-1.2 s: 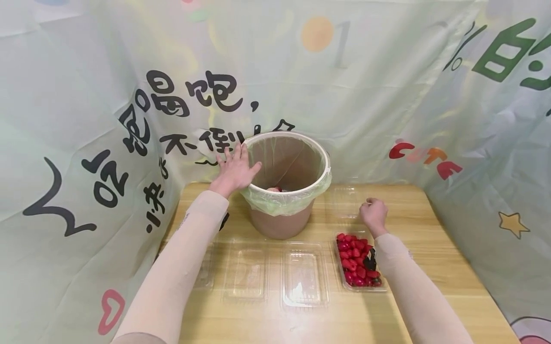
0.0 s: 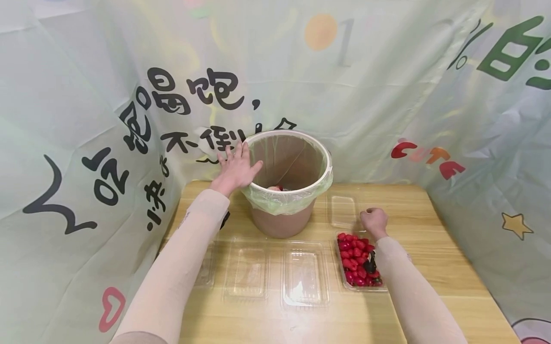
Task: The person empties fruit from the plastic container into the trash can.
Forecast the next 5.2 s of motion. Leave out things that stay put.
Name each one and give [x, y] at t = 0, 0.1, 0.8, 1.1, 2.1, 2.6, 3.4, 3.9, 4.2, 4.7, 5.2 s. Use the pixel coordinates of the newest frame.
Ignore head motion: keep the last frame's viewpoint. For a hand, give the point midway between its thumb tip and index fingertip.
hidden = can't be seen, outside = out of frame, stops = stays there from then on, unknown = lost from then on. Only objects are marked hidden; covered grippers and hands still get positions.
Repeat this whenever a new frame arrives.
clear plastic container: [360, 262] [360, 262] [360, 262] [360, 262] [360, 262] [360, 262] [359, 261] [359, 262] [359, 263] [361, 252] [363, 230]
pile of red fruit: [358, 260] [358, 260] [358, 260] [358, 260] [358, 260] [358, 260] [357, 259] [357, 260] [358, 261] [360, 251] [362, 228]
right hand: [372, 213] [372, 214] [383, 216] [382, 221] [380, 243] [378, 244] [379, 246] [380, 248] [381, 248] [384, 240] [389, 218]

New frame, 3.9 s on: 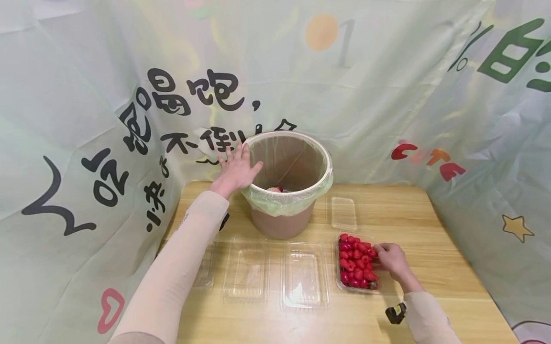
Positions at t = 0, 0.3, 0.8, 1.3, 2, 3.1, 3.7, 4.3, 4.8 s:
clear plastic container: [359, 264] [359, 264] [360, 254] [363, 232] [362, 203] [362, 164] [348, 152] [332, 142] [324, 136]
pile of red fruit: [357, 262] [357, 262] [360, 252] [362, 230] [362, 200] [362, 162] [348, 149] [332, 140] [323, 136]
right hand: [380, 250] [381, 250] [384, 242] [389, 220] [389, 194] [393, 157] [377, 144] [365, 131] [358, 125]

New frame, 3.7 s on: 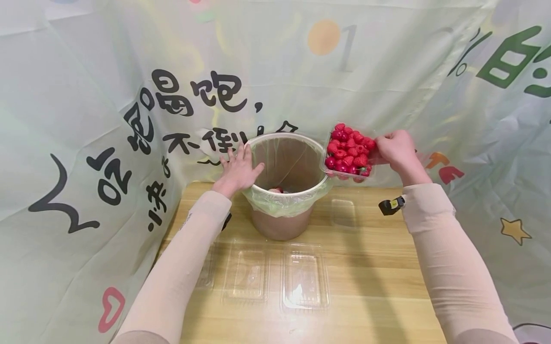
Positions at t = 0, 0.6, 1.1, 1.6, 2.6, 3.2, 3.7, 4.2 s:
clear plastic container: [350, 154] [333, 143] [326, 138] [322, 135] [311, 135] [309, 132] stops
pile of red fruit: [350, 151] [333, 142] [325, 138] [320, 136] [310, 137] [307, 140] [306, 151] [305, 148]
red strawberry: hidden hidden hidden [328, 185] [317, 287] stops
right hand: [378, 146] [366, 134] [359, 127] [353, 122] [337, 117] [335, 115] [336, 111] [335, 110]

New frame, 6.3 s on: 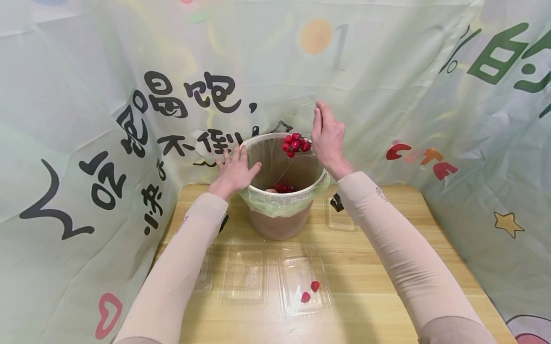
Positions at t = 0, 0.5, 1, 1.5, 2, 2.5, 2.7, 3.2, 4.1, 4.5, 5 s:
clear plastic container: [297, 126] [296, 126] [294, 126] [292, 128] [293, 125] [310, 122] [323, 121] [355, 131] [366, 175] [362, 206] [355, 237]
pile of red fruit: [296, 144] [297, 145] [297, 143] [297, 148] [278, 187] stops
right hand: [320, 106] [317, 105] [314, 105] [310, 108] [314, 104] [338, 94] [351, 92] [379, 103] [392, 154] [386, 188] [380, 220]

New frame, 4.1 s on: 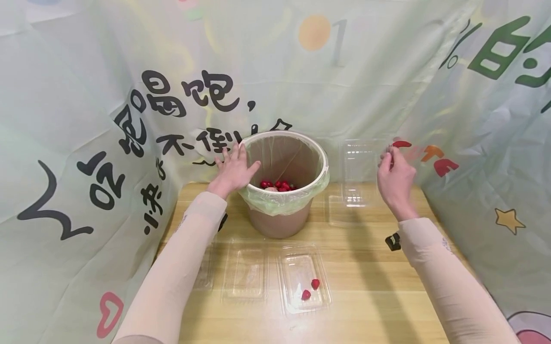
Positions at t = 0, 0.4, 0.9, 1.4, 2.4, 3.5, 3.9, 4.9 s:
clear plastic container: [365, 173] [361, 204] [355, 235] [351, 247] [350, 265] [356, 263] stops
right hand: [392, 151] [386, 186] [380, 218] [378, 227] [376, 242] [334, 242] [325, 247] [324, 260]

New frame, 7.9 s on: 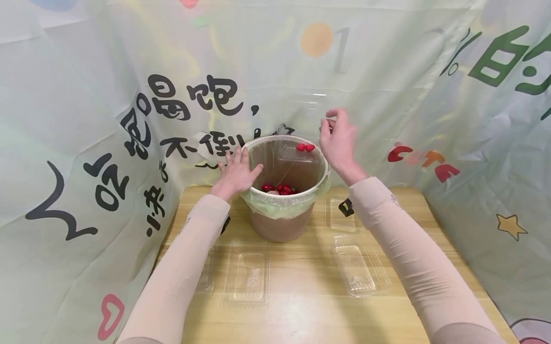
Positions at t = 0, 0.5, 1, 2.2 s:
clear plastic container: [305, 129] [297, 133] [297, 133] [351, 144]
right hand: [331, 117] [324, 125] [325, 124] [378, 133]

